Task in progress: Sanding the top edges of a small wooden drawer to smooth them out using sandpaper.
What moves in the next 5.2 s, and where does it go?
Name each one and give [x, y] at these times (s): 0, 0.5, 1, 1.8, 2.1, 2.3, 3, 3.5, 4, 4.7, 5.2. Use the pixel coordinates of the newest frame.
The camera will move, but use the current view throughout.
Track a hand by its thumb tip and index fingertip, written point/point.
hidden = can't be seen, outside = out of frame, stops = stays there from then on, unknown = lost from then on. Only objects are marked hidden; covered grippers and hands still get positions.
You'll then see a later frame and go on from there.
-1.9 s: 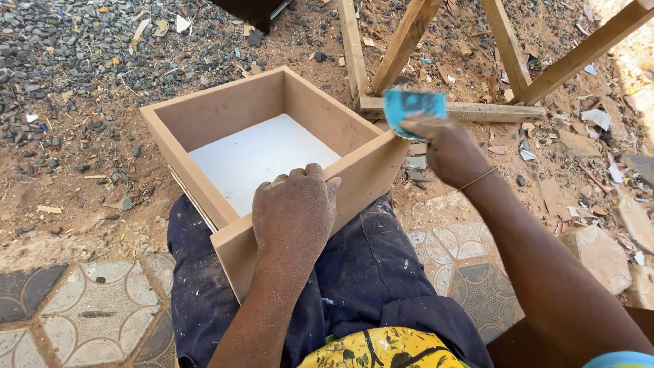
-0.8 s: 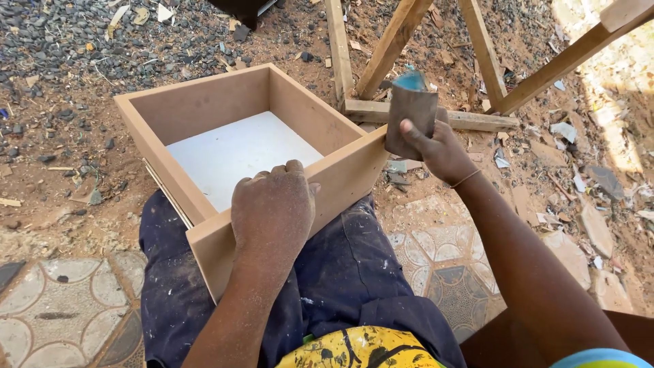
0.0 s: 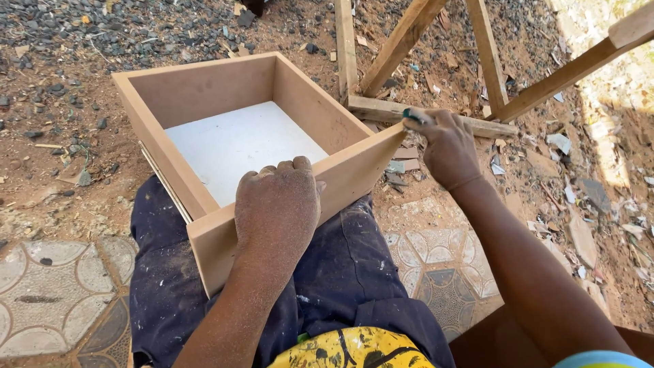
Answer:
folded sandpaper with teal backing: [415, 117] [409, 117] [406, 111] [414, 121] [412, 122] [411, 124] [432, 124] [361, 140] [349, 154] [423, 122] [334, 159]
right hand: [433, 130]/[409, 125] [425, 131]/[404, 123] [425, 119]/[402, 117] [435, 130]/[417, 125] [433, 132]/[414, 127] [426, 140]/[413, 131] [444, 135]/[428, 130] [375, 150]/[357, 144] [370, 166]/[346, 161] [432, 135]/[426, 133] [355, 172]/[337, 162]

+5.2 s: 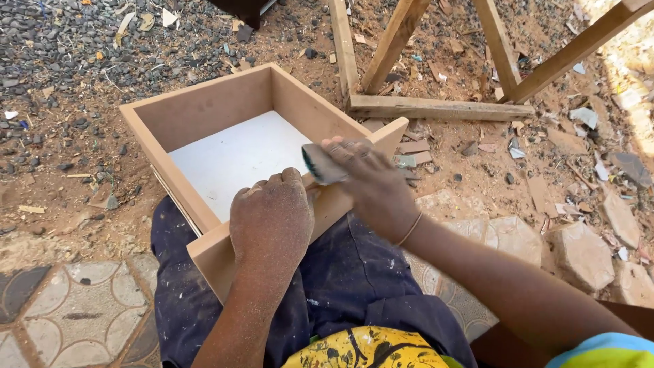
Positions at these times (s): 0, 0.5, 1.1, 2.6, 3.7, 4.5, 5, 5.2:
wooden drawer with white bottom: [256, 165] [259, 162] [259, 167] [272, 172] [265, 178] [261, 184] stops
folded sandpaper with teal backing: [325, 164] [346, 148] [402, 110] [344, 148] [296, 167] [355, 136] [318, 160] [334, 158]
left hand: [307, 191]/[285, 188] [314, 191]/[286, 185] [313, 190]/[286, 187] [288, 212]/[263, 214] [293, 228]/[272, 216] [301, 232]/[285, 222] [291, 229]/[274, 221] [292, 227]/[273, 220]
right hand: [347, 175]/[329, 166] [365, 156]/[351, 151] [420, 126]/[402, 111] [349, 155]/[359, 167] [305, 181]/[318, 184] [359, 146]/[373, 157] [322, 174]/[335, 178] [342, 172]/[340, 173]

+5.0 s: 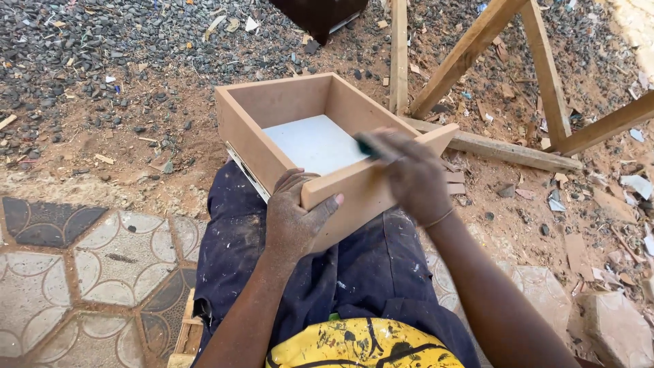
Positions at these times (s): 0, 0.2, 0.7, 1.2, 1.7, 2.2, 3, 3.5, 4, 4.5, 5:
wooden drawer with white bottom: [324, 156] [324, 158] [327, 160] [322, 155] [317, 158] [312, 155] [319, 151] [316, 158] [309, 157] [312, 152] [317, 150]
folded sandpaper with teal backing: [375, 147] [392, 145] [406, 142] [339, 157] [382, 151] [363, 155] [366, 161] [383, 148] [364, 156] [412, 132] [413, 142]
left hand: [341, 198]/[326, 189] [341, 196]/[326, 188] [335, 209]/[328, 193] [341, 194]/[334, 176] [339, 191]/[334, 179] [337, 196]/[332, 183] [343, 198]/[336, 184] [337, 204]/[330, 192] [337, 206]/[326, 197] [337, 202]/[328, 194] [340, 200]/[328, 191]
right hand: [377, 159]/[385, 167] [397, 156]/[393, 161] [404, 154]/[411, 155] [343, 172]/[350, 170] [381, 169]/[381, 156] [359, 167]/[354, 167] [365, 165]/[356, 157] [394, 159]/[380, 154] [367, 158]/[370, 164] [411, 137]/[411, 140] [412, 154]/[411, 152]

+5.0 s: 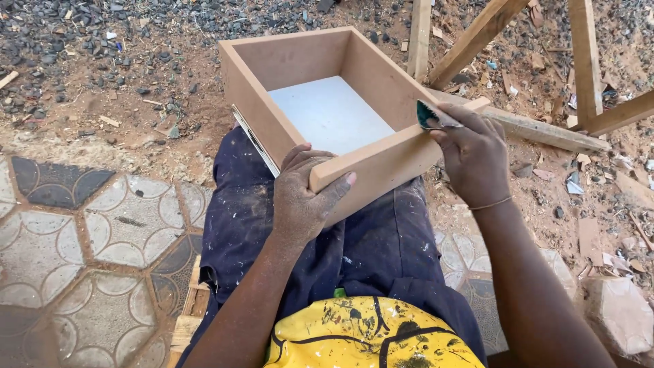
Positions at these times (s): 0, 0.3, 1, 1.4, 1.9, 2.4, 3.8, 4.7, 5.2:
folded sandpaper with teal backing: [435, 118] [318, 180] [330, 170] [360, 146] [344, 149] [345, 146] [317, 146] [393, 135] [408, 138]
left hand: [355, 178]/[342, 168] [353, 180]/[341, 166] [353, 173]/[339, 165] [358, 176]/[340, 164] [345, 173]/[340, 164] [347, 179]/[339, 160] [348, 187]/[332, 166] [348, 166]/[333, 175] [336, 164]/[340, 170]
right hand: [433, 132]/[432, 129] [303, 219]/[298, 208] [315, 209]/[312, 182] [337, 172]/[345, 176] [320, 175]/[332, 175] [333, 173]/[331, 159] [327, 157]/[321, 158] [405, 148]/[380, 119] [424, 140]/[406, 133]

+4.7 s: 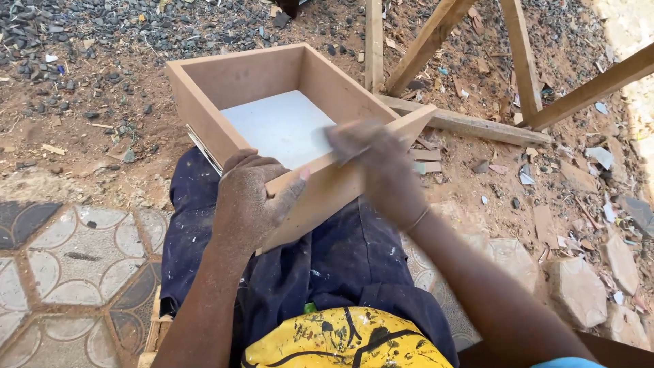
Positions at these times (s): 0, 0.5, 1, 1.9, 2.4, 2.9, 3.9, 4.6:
wooden drawer with white bottom: [286, 140] [293, 133] [288, 134] [289, 123] [294, 115] [297, 118] [307, 126] [308, 126]
folded sandpaper with teal backing: [349, 141] [363, 144] [374, 137] [348, 151] [387, 130] [427, 112] [438, 123] [405, 153]
left hand: [304, 177]/[292, 186] [290, 176]/[297, 181] [305, 183]/[296, 183] [320, 173]/[297, 187] [337, 171]/[302, 181] [329, 154]/[313, 161] [331, 162]/[325, 140] [332, 153]/[314, 149]
right hand: [363, 154]/[334, 126] [379, 145]/[361, 139] [379, 143]/[378, 142] [355, 170]/[338, 163] [399, 148]/[386, 123] [440, 126]/[439, 126] [431, 137]/[432, 121] [391, 166]/[399, 149]

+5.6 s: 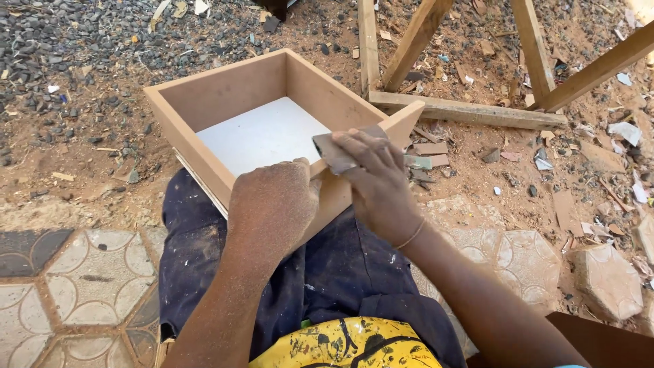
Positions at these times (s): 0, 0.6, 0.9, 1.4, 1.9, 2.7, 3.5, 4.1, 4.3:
wooden drawer with white bottom: [274, 147] [270, 161] [255, 173] [262, 171] [262, 167] [273, 164] [279, 162] [290, 166] [288, 166]
folded sandpaper with teal backing: [344, 149] [326, 143] [297, 145] [313, 120] [308, 116] [313, 111] [308, 146] [305, 150] [312, 145]
left hand: [311, 183]/[294, 178] [273, 204]/[269, 182] [254, 235]/[235, 207] [291, 256]/[254, 222] [293, 243]/[250, 202] [275, 241]/[252, 222] [243, 184]/[259, 185] [297, 178]/[296, 172] [308, 176]/[304, 170]
right hand: [346, 168]/[327, 164] [343, 164]/[316, 149] [298, 174]/[291, 152] [312, 142]/[311, 126] [304, 140]/[309, 125] [308, 133]/[312, 121] [305, 175]/[302, 151] [298, 174]/[295, 152] [301, 169]/[296, 150]

